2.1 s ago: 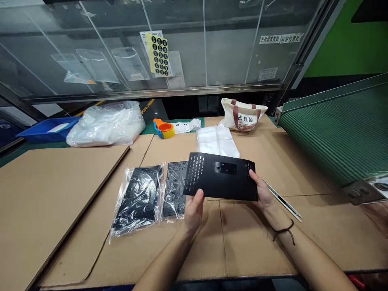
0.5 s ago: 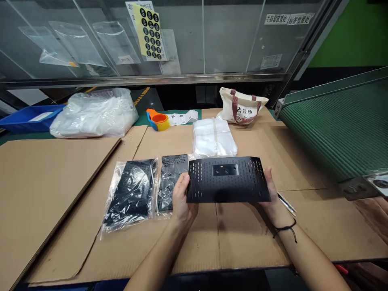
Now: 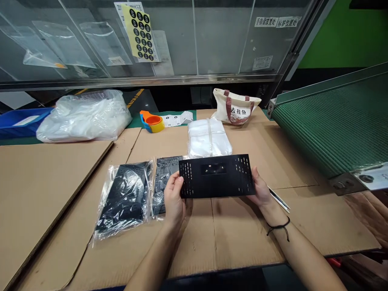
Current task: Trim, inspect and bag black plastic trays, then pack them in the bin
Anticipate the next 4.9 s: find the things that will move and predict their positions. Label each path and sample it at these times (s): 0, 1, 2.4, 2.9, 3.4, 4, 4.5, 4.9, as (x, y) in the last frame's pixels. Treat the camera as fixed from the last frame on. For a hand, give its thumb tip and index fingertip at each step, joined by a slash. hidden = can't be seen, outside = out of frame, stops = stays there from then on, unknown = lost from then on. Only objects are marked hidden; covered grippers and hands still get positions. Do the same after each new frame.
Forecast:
black perforated plastic tray: (216, 176) (222, 174) (224, 174) (213, 178) (248, 152) (248, 154) (253, 151) (253, 151)
left hand: (184, 175)/(184, 171) (195, 187)/(180, 168) (200, 188)/(184, 168) (191, 188)/(176, 169) (201, 162)/(205, 159) (197, 153)/(200, 153) (199, 153)/(202, 155) (197, 149)/(202, 149)
right hand: (253, 165)/(235, 167) (241, 179)/(259, 160) (242, 175)/(257, 157) (241, 177)/(235, 175) (256, 168)/(255, 167) (258, 169)/(255, 169) (262, 167)/(259, 167) (263, 167)/(259, 167)

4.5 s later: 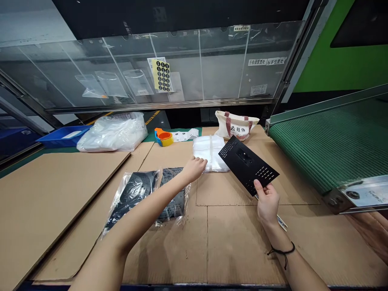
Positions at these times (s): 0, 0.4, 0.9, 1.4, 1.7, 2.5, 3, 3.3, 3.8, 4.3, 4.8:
black perforated plastic tray: (247, 165) (247, 165) (236, 168) (232, 169) (236, 168) (233, 173) (234, 189) (231, 191) (231, 189) (220, 195) (220, 190)
clear plastic bag: hidden hidden (205, 156) (204, 156) (202, 154) (204, 156) (206, 156) (207, 157) (206, 167) (203, 177) (218, 185)
left hand: (200, 166)/(203, 167) (199, 161)/(203, 161) (202, 161)/(205, 162) (198, 147)/(200, 148) (195, 145)/(197, 144) (198, 157)/(196, 160) (200, 159)/(200, 159) (204, 164)/(204, 165) (217, 176)/(215, 178) (224, 186)/(221, 190) (232, 207)/(229, 207)
right hand: (255, 180)/(254, 181) (255, 180)/(254, 180) (245, 186)/(244, 184) (242, 186)/(241, 185) (245, 184)/(244, 187) (244, 194)/(242, 191) (251, 204)/(248, 198) (248, 206)/(249, 203) (235, 208)/(236, 203) (227, 212)/(230, 208) (225, 216)/(225, 212)

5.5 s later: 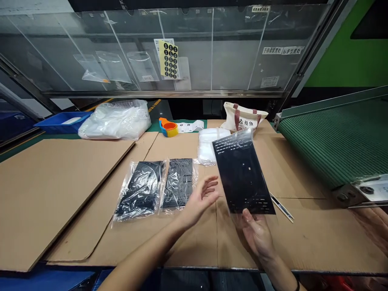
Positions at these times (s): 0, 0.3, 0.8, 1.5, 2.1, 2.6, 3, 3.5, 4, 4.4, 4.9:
black perforated plastic tray: (241, 175) (223, 183) (220, 190) (207, 183) (199, 185) (177, 186) (180, 184) (175, 189) (181, 196) (183, 192) (180, 192)
clear plastic bag: (240, 171) (223, 183) (220, 190) (207, 183) (198, 186) (177, 188) (180, 186) (175, 190) (180, 197) (183, 192) (180, 192)
black tray in clear bag: (179, 184) (179, 184) (179, 184) (179, 184) (179, 184) (178, 185) (177, 185) (176, 187) (181, 202) hidden hidden
left hand: (220, 194)/(221, 181) (196, 189)/(207, 172) (198, 178)/(194, 161) (205, 193)/(206, 183) (187, 211)/(187, 199) (171, 197)/(171, 185) (177, 184)/(173, 175) (174, 190)/(163, 177) (178, 210)/(173, 188) (173, 193)/(172, 182) (168, 197)/(167, 185)
right hand: (245, 208)/(241, 204) (241, 220)/(232, 205) (241, 222)/(229, 202) (237, 215)/(234, 211) (211, 186)/(208, 186) (186, 188)/(187, 179) (188, 183)/(189, 173) (188, 197)/(185, 186) (181, 212)/(183, 195) (187, 192)/(190, 184) (185, 184)/(189, 173)

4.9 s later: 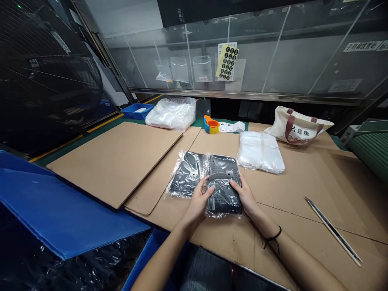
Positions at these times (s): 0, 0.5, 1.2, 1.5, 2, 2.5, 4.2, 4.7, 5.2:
black perforated plastic tray: hidden hidden hidden hidden hidden hidden hidden outside (275, 184)
left hand: (214, 186)/(211, 175) (217, 188)/(215, 177) (222, 195)/(212, 178) (222, 192)/(211, 177) (221, 190)/(212, 175) (216, 184)/(207, 170) unknown
right hand: (230, 179)/(231, 170) (236, 179)/(238, 177) (234, 191)/(238, 177) (230, 190)/(233, 176) (227, 193)/(230, 178) (222, 186)/(224, 172) unknown

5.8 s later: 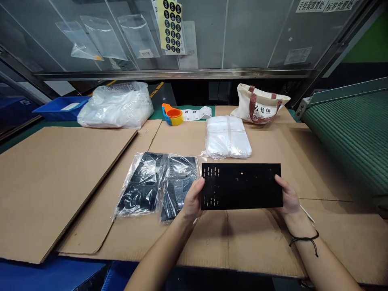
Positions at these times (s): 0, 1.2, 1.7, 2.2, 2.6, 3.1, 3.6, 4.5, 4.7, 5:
black perforated plastic tray: (241, 186) (241, 186) (242, 183) (245, 178) (243, 178) (240, 175) (236, 181) (250, 179) stops
left hand: (205, 177)/(214, 181) (200, 169)/(208, 173) (205, 170)/(208, 180) (207, 172)/(211, 177) (206, 171)/(204, 176) (203, 171)/(204, 167) (203, 179)/(202, 162) (231, 206)/(202, 173) (232, 206)/(203, 172) (229, 204)/(198, 174)
right hand: (272, 176)/(261, 177) (272, 173)/(259, 177) (274, 169)/(261, 171) (282, 169)/(264, 167) (284, 171)/(261, 170) (281, 170)/(259, 170) (259, 187)/(260, 175) (276, 175)/(295, 162) (275, 177)/(297, 162) (273, 178)/(295, 163)

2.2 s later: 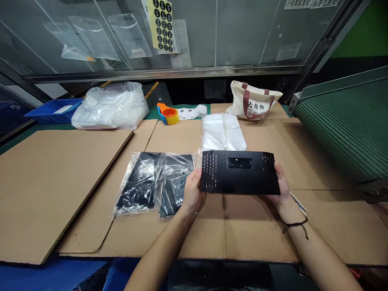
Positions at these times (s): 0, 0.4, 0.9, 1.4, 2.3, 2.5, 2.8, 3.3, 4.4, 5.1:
black perforated plastic tray: (239, 172) (237, 172) (234, 169) (230, 175) (243, 172) (243, 172) (242, 173) (240, 173) (235, 168) (262, 136)
left hand: (202, 168)/(206, 173) (201, 167)/(200, 172) (198, 167)/(199, 164) (198, 174)/(197, 158) (226, 198)/(196, 168) (226, 198)/(197, 167) (224, 198)/(193, 170) (223, 197)/(192, 171) (212, 181)/(194, 159) (214, 179)/(214, 166)
right hand: (274, 161)/(257, 161) (276, 163)/(255, 164) (273, 163)/(252, 164) (252, 180)/(253, 168) (268, 168)/(285, 155) (267, 169)/(287, 154) (265, 170)/(284, 155) (260, 169)/(282, 155) (250, 175)/(278, 156) (272, 160)/(267, 158)

